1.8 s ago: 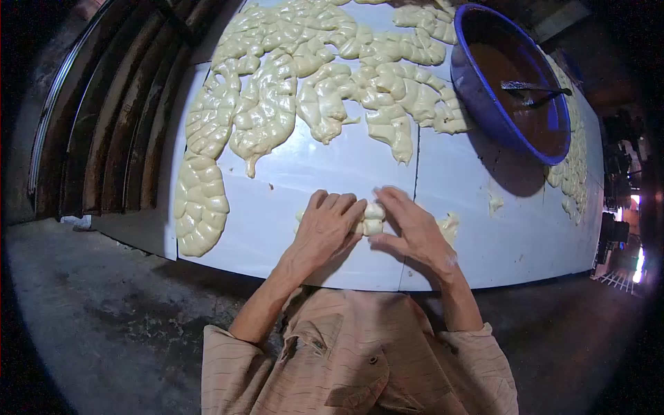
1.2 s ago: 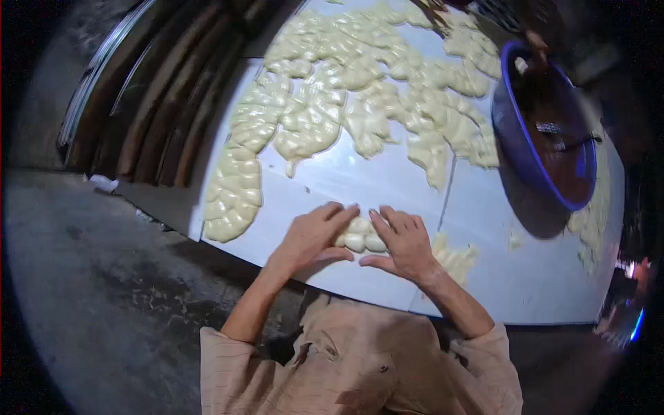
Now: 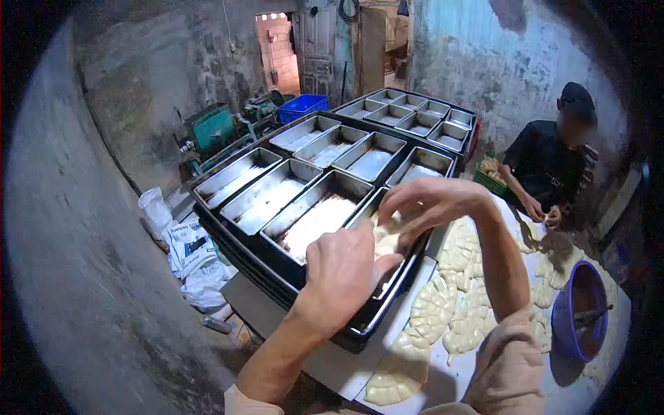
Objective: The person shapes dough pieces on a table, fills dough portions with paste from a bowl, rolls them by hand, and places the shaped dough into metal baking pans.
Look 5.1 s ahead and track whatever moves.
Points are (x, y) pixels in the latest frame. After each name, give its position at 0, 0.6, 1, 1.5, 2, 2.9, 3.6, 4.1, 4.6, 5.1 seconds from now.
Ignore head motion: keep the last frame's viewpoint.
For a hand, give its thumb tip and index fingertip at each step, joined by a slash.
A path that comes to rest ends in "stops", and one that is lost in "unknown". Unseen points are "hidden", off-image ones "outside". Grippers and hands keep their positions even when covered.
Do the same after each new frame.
cluster of dough balls: (386, 239) (366, 255) (371, 262) (373, 243) (375, 246) (375, 246) hidden hidden hidden hidden
left hand: (399, 261)/(367, 235) (354, 259)/(352, 242) (357, 263)/(359, 249) (316, 199)/(303, 186) (316, 181)/(311, 184) (209, 316)/(203, 302) (294, 413)/(289, 408) outside (514, 404)/(518, 395) (516, 405)/(521, 387)
right hand: (404, 249)/(386, 227) (387, 229)/(375, 225) (383, 238)/(371, 236) (389, 217)/(380, 208) (389, 202)/(390, 194) (466, 221)/(467, 219) (481, 406)/(479, 407) outside outside (522, 403)/(525, 396)

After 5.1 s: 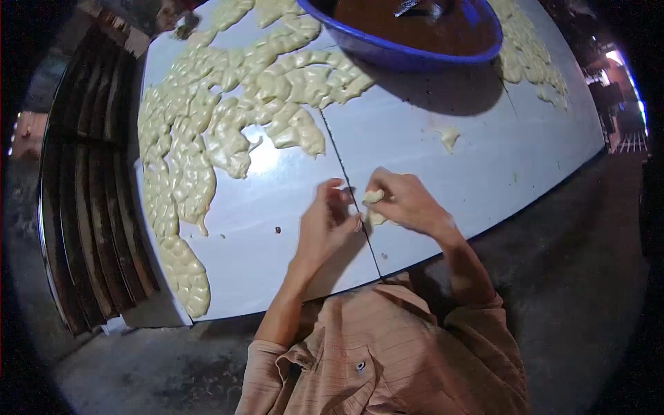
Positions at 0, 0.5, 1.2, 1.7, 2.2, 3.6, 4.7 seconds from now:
ragged strip of dough: (376, 213) (400, 214) (402, 213) (392, 204) stops
small dough ball: hidden (389, 185) (406, 180) (382, 155) (381, 168) (389, 32) (272, 168)
left hand: (359, 216)/(341, 184) (381, 196)/(375, 187) (383, 201)/(384, 197) (379, 211)/(354, 145) (326, 235)/(309, 180) (318, 167)/(315, 151) (245, 179)/(256, 170)
right hand: (371, 205)/(370, 188) (388, 202)/(389, 185) (391, 195)/(391, 189) (389, 162)/(380, 140) (377, 163)/(373, 159) (389, 30)/(389, 27) (265, 179)/(264, 151)

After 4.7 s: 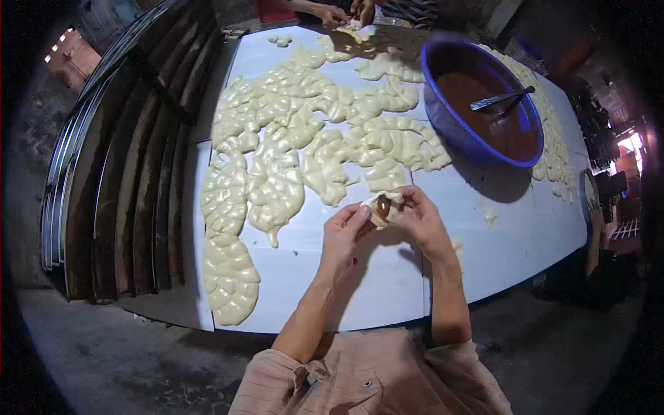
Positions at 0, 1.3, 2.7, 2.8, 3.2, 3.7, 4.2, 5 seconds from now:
ragged strip of dough: (456, 250) (456, 250) (450, 252) (423, 244) (297, 243) (294, 242) (314, 234) (309, 236)
small dough ball: (383, 207) (317, 260) (313, 286) stops
small dough ball: hidden hidden hidden hidden hidden hidden (328, 252) (338, 271)
left hand: (366, 209)/(371, 205) (311, 256)/(321, 253) (449, 255)/(446, 241) (418, 252)/(410, 232) (276, 255)/(272, 244) (258, 250)/(254, 233) (309, 258)/(312, 245) (302, 260)/(302, 239)
right hand: (391, 215)/(391, 193) (321, 262)/(323, 253) (457, 268)/(469, 247) (444, 258)/(451, 227) (328, 222)/(326, 211) (286, 258)/(293, 246) (317, 254)/(323, 252) (332, 269)/(335, 260)

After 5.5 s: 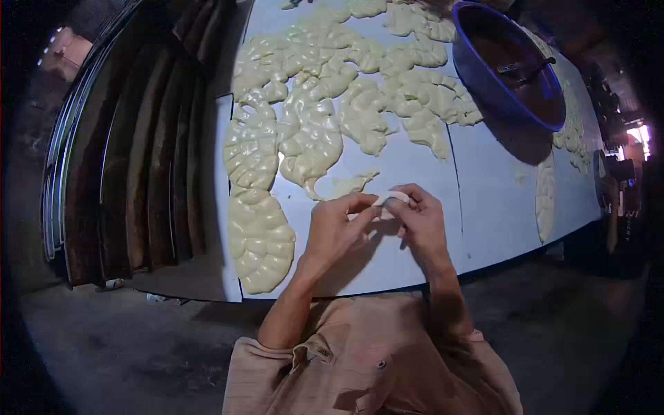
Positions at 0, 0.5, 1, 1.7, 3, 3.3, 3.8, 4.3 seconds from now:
small dough ball: (390, 201) (426, 207) (400, 210) (505, 88) (354, 181) (350, 185) (362, 211) (364, 207)
left hand: (376, 213)/(372, 195) (453, 228)/(420, 166) (307, 203)/(268, 178) (327, 230)/(313, 212) (340, 185)/(346, 182) (337, 188)/(344, 183) (351, 193)/(358, 193) (359, 208)/(362, 197)
right hand: (389, 204)/(389, 192) (437, 201)/(428, 192) (396, 226)/(396, 217) (505, 87)/(505, 91) (360, 206)/(355, 171) (357, 203)/(353, 176) (363, 211)/(359, 201) (364, 218)/(367, 207)

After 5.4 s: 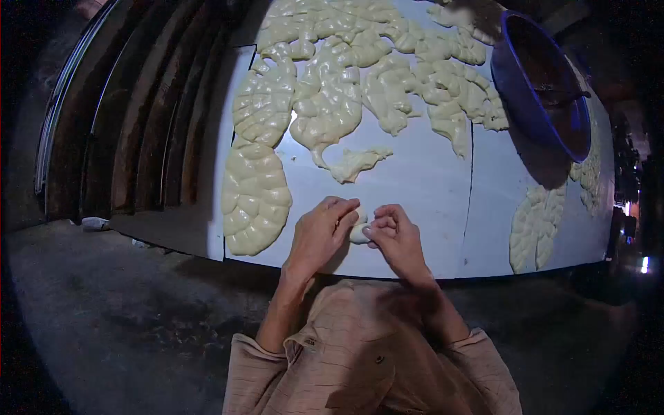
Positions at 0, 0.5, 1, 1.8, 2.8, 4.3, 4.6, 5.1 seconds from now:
small dough ball: hidden hidden (379, 160) (388, 166) (470, 168) (549, 108) (541, 109) (528, 144)
left hand: (354, 216)/(353, 203) (362, 218)/(351, 192) (363, 167)/(358, 148) (372, 174)/(373, 163) (462, 175)/(453, 148) (503, 174)/(497, 152) (495, 184)/(487, 167) (515, 153)/(514, 153)
right hand: (368, 231)/(375, 215) (386, 214)/(391, 207) (388, 149)/(377, 145) (378, 173)/(377, 167) (470, 175)/(476, 166) (547, 106)/(546, 107) (538, 111)/(537, 113) (539, 130)/(534, 125)

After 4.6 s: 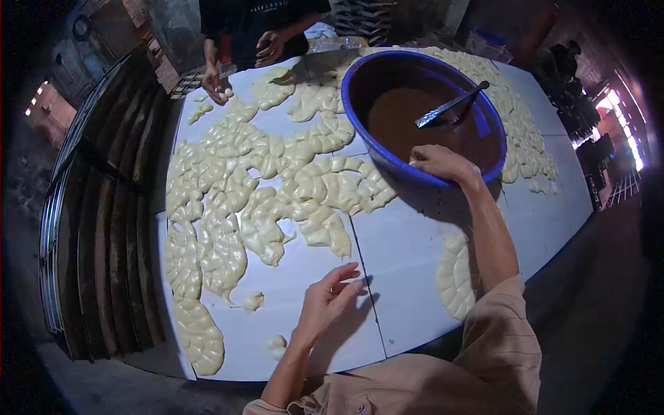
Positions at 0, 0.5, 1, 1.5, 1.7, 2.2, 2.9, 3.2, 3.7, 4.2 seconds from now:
ragged strip of dough: (253, 301) (253, 301) (253, 301) (253, 301) (253, 301) (253, 301) (253, 301) (248, 297) (237, 293) (247, 290)
small dough ball: (414, 159) (381, 230) (305, 284) (285, 307) (292, 304) (283, 326) (281, 348) stops
left hand: (359, 285)/(356, 266) (363, 251)/(377, 241) (296, 285)/(303, 279) (280, 292)/(286, 286) (286, 307)/(290, 297) (280, 321)/(288, 312) (230, 333)/(227, 321) (227, 316)/(220, 301) (223, 302)/(215, 290) (231, 306)/(229, 301)
right hand: (410, 164)/(415, 162) (389, 207)/(387, 201) (309, 298)/(311, 277) (292, 317)/(285, 301) (295, 312)/(299, 303) (284, 331)/(286, 318) (265, 333)/(270, 311) (240, 302)/(240, 292) (220, 298)/(226, 294) (234, 303)/(237, 298)

